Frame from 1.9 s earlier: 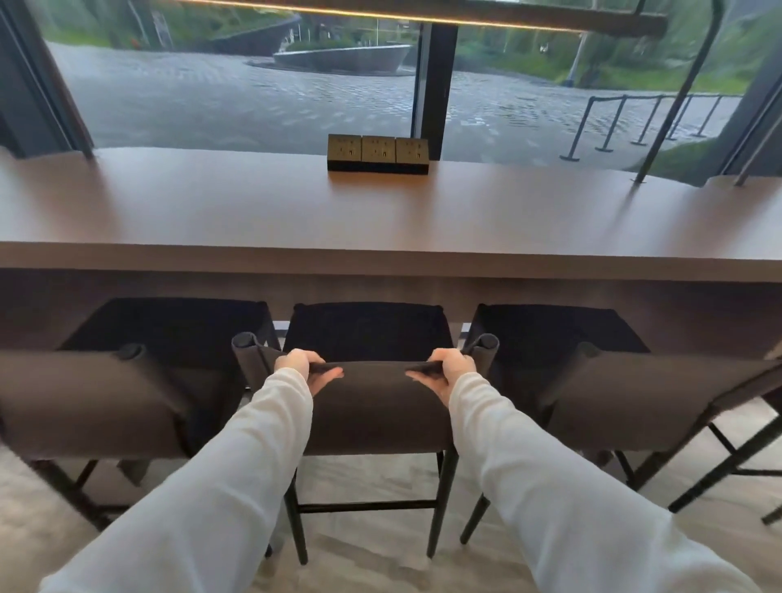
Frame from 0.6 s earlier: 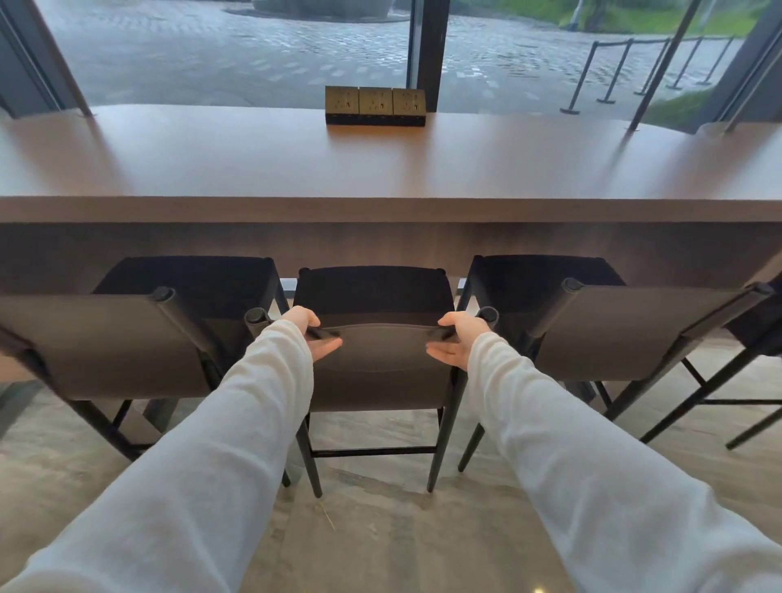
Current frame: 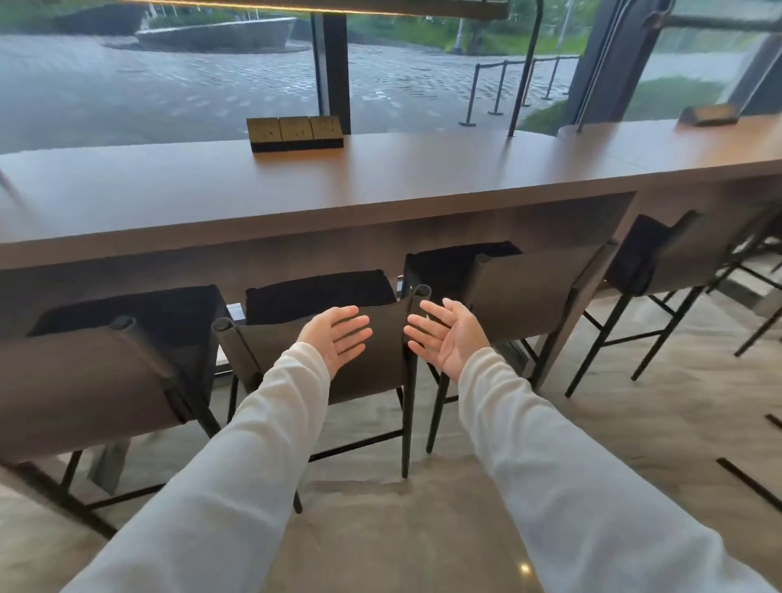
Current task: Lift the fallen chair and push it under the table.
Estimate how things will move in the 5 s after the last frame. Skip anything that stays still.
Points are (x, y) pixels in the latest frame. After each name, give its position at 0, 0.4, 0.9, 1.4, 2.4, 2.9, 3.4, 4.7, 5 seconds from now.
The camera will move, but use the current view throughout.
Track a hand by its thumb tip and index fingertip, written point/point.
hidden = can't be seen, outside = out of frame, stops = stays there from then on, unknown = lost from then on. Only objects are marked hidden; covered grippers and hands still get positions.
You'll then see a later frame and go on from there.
dark brown bar chair: (754, 484) (754, 484) (754, 484) (754, 484) (754, 484) (754, 484) (754, 484) outside outside
left hand: (345, 311)/(361, 310) (485, 357)/(491, 339) outside outside outside outside outside outside outside
right hand: (442, 302)/(420, 304) (597, 366)/(567, 363) outside outside outside outside outside outside outside

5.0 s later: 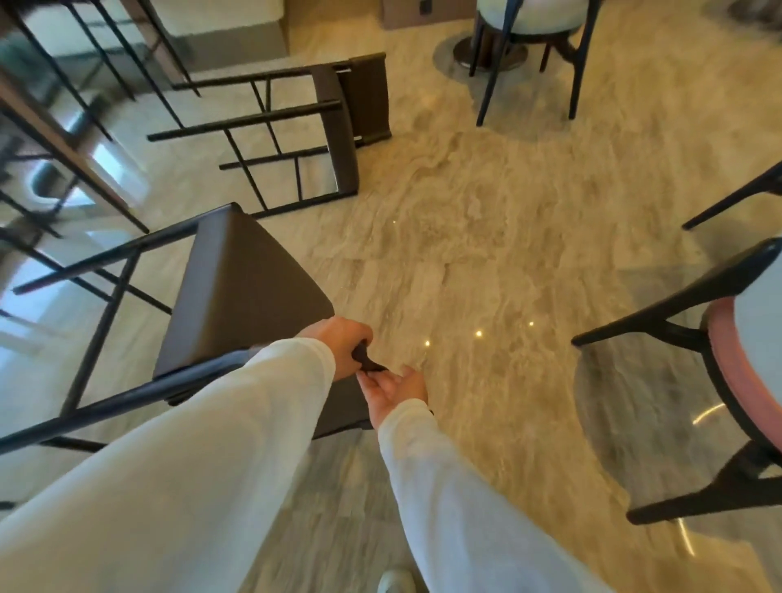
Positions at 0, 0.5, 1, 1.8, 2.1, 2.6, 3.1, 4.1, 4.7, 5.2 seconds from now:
dark brown bar chair: (238, 318) (189, 317) (98, 294) outside outside outside outside outside outside outside
left hand: (359, 356)/(364, 350) (76, 245)/(92, 224) outside outside outside outside outside outside outside outside
right hand: (396, 369)/(381, 372) (223, 252)/(228, 278) outside/(6, 204) outside outside outside outside outside outside outside

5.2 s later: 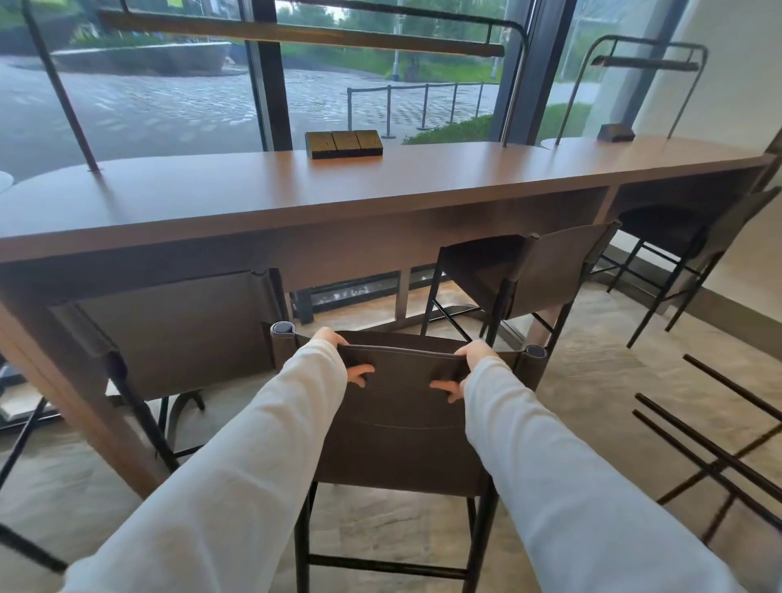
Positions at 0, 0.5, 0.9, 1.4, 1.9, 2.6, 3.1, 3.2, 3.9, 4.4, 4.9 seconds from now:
dark brown bar chair: (401, 422) (407, 353) (410, 315) (405, 286) (397, 288) (396, 320) (395, 322) (395, 321) (398, 312) (403, 322) (403, 322)

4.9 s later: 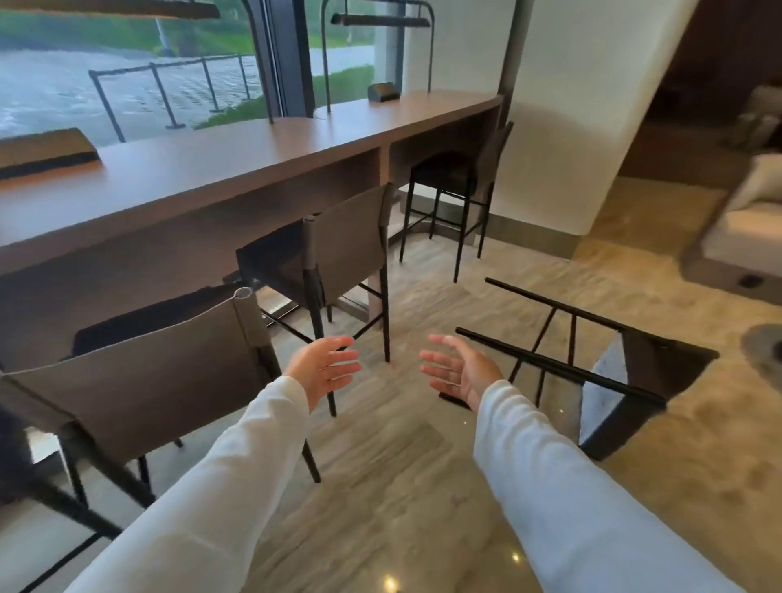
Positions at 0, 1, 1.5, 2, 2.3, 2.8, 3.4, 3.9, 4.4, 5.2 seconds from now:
dark brown bar chair: (601, 385) (601, 385) (601, 385) (601, 385) (601, 385) (601, 385) (601, 385) (595, 389) (586, 393) (615, 349)
left hand: (345, 342)/(357, 344) (780, 347)/outside outside outside outside (753, 288)/(751, 286) (738, 320)/(735, 325) (711, 376)/(694, 376) (695, 379)/(681, 380) (731, 332)/(734, 332)
right hand: (443, 338)/(429, 340) outside outside outside outside outside (761, 321)/(746, 322) (703, 355)/(691, 350) (697, 360)/(689, 353) (732, 303)/(717, 297)

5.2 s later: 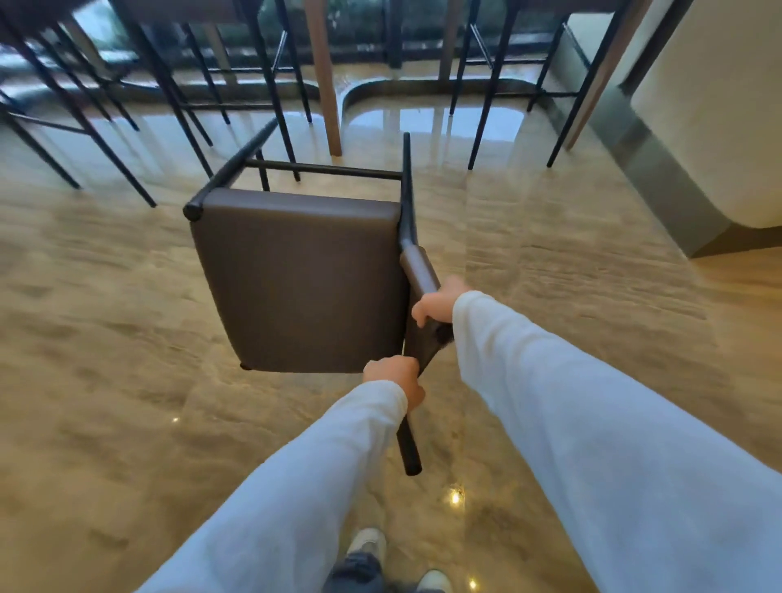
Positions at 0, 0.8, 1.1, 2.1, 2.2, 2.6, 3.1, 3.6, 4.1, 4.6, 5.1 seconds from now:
dark brown bar chair: (324, 275) (302, 162) (321, 116) (499, 50) (504, 48) (551, 54) (552, 36) (545, 26) (548, 31) (545, 36) (548, 38)
left hand: (414, 380)/(412, 383) (348, 162)/(354, 164) (382, 73)/(387, 86) outside outside outside outside outside outside outside outside
right hand: (417, 321)/(433, 300) (381, 73)/(393, 79) (427, 4)/(434, 17) outside outside outside outside outside outside outside outside

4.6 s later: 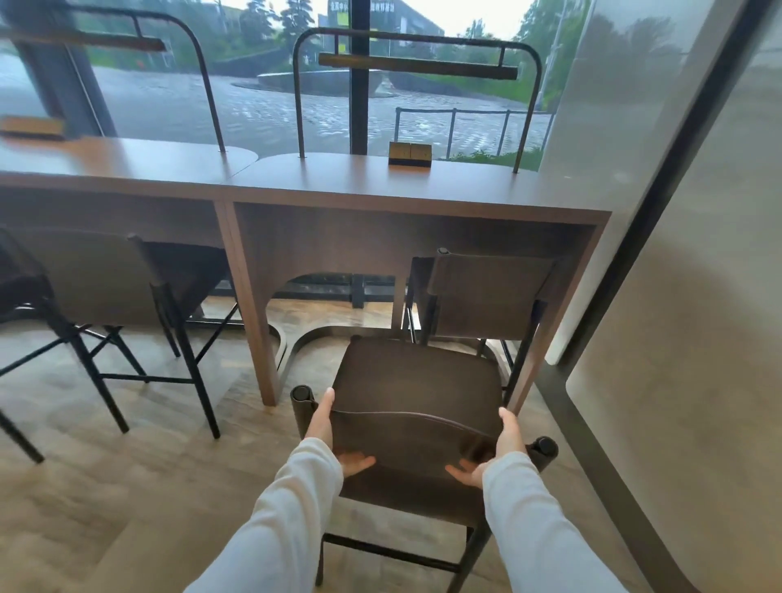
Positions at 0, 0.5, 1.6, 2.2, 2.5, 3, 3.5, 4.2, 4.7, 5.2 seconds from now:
dark brown bar chair: (413, 434) (418, 429) (298, 339) (318, 275) (328, 264) stops
left hand: (342, 388)/(353, 419) (364, 422)/(366, 417) (234, 276)/(236, 301) (279, 216)/(276, 235) (297, 234)/(298, 236) (293, 261)/(293, 254) (293, 257)/(287, 269) (289, 260)/(290, 258) (294, 254)/(291, 257) (303, 263)/(307, 265)
right hand: (488, 406)/(478, 432) (484, 440)/(489, 437) (342, 269)/(355, 283) (363, 220)/(379, 246) (368, 236)/(370, 237) (363, 266)/(363, 262) (366, 274)/(371, 273) (367, 268)/(366, 262) (362, 261)/(367, 263) (351, 265)/(353, 266)

